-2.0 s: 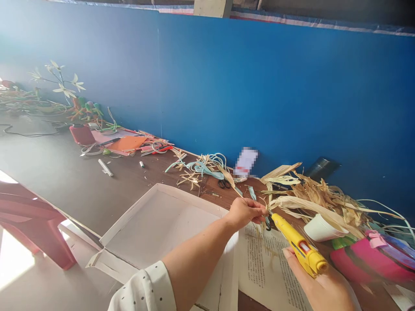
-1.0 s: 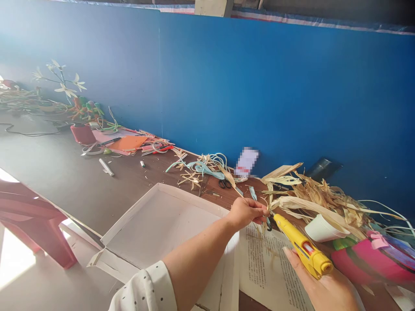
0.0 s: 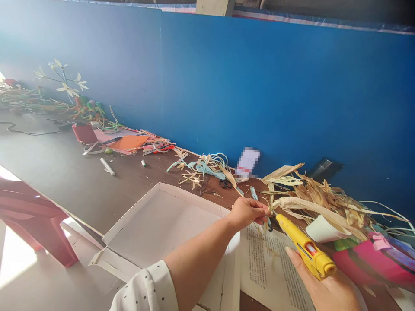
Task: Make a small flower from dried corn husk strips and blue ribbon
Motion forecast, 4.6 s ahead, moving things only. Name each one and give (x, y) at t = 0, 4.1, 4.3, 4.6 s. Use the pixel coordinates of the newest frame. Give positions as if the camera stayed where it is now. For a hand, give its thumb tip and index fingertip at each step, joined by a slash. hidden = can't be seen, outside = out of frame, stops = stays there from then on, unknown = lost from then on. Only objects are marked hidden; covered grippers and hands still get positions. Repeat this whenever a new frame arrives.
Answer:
yellow hot glue gun: (305, 246) (320, 270) stops

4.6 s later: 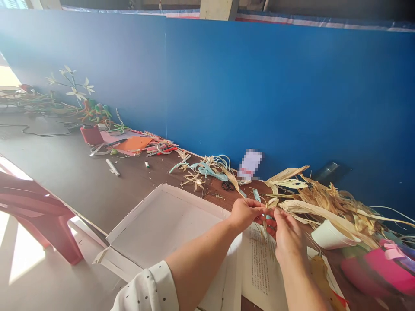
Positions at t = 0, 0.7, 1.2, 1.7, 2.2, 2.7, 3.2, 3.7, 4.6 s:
left hand: (274, 207)/(268, 210) (271, 214)/(269, 214) (271, 217)/(271, 216) (271, 217)/(271, 216) (270, 217)/(270, 216) (269, 218)/(271, 217) (278, 216)/(271, 215) (279, 220)/(274, 218) (275, 219)/(272, 218)
right hand: (273, 206)/(271, 208) (275, 211)/(273, 215) (275, 213)/(273, 217) (275, 213)/(275, 217) (275, 214)/(275, 217) (274, 215)/(274, 217) (285, 212)/(280, 214) (277, 215)/(280, 214) (277, 215)/(280, 214)

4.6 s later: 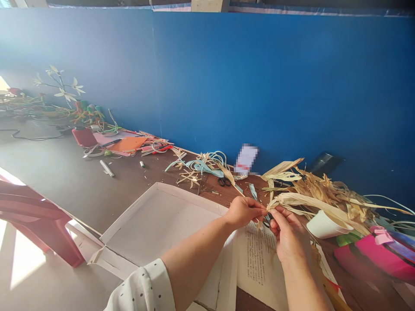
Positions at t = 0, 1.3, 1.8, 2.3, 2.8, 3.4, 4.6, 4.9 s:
left hand: (269, 212)/(267, 211) (268, 210)/(266, 212) (269, 208)/(266, 211) (268, 211)/(264, 214) (269, 214)/(264, 218) (270, 217)/(266, 220) stops
right hand: (270, 208)/(274, 207) (271, 210)/(276, 204) (276, 208)/(276, 204) (287, 205)/(273, 206) (280, 208)/(274, 210) (275, 211)/(274, 213) (279, 213)/(277, 213) (279, 214)/(277, 215)

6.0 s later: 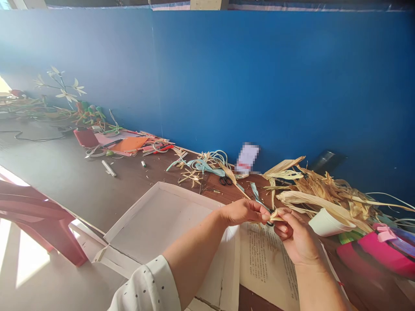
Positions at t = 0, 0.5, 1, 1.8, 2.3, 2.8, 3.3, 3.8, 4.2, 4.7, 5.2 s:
small corn husk flower: (275, 215) (275, 216) (274, 212) (274, 216) (274, 213) (273, 206) (271, 205) stops
left hand: (271, 219)/(269, 221) (271, 218)/(268, 221) (269, 215)/(267, 217) (272, 218)/(268, 221) (272, 215)/(268, 219) (270, 209)/(267, 212) (270, 207)/(267, 210) stops
right hand: (279, 211)/(279, 213) (278, 210)/(278, 213) (285, 206)/(276, 205) (277, 213)/(275, 215) (281, 208)/(275, 210) (275, 210)/(274, 211) (275, 210)/(276, 215) (275, 208)/(276, 212) (273, 208)/(275, 211) (273, 209)/(274, 211) (271, 207)/(271, 209)

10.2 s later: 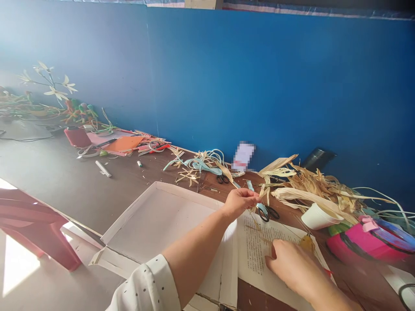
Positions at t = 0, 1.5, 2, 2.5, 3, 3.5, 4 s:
short corn husk strip: (270, 251) (269, 199) (268, 198) (269, 199) (269, 200) stops
right hand: (275, 256)/(277, 261) (267, 201)/(267, 201) (266, 201)/(266, 201) (267, 200)/(267, 201) (270, 200)/(271, 205) stops

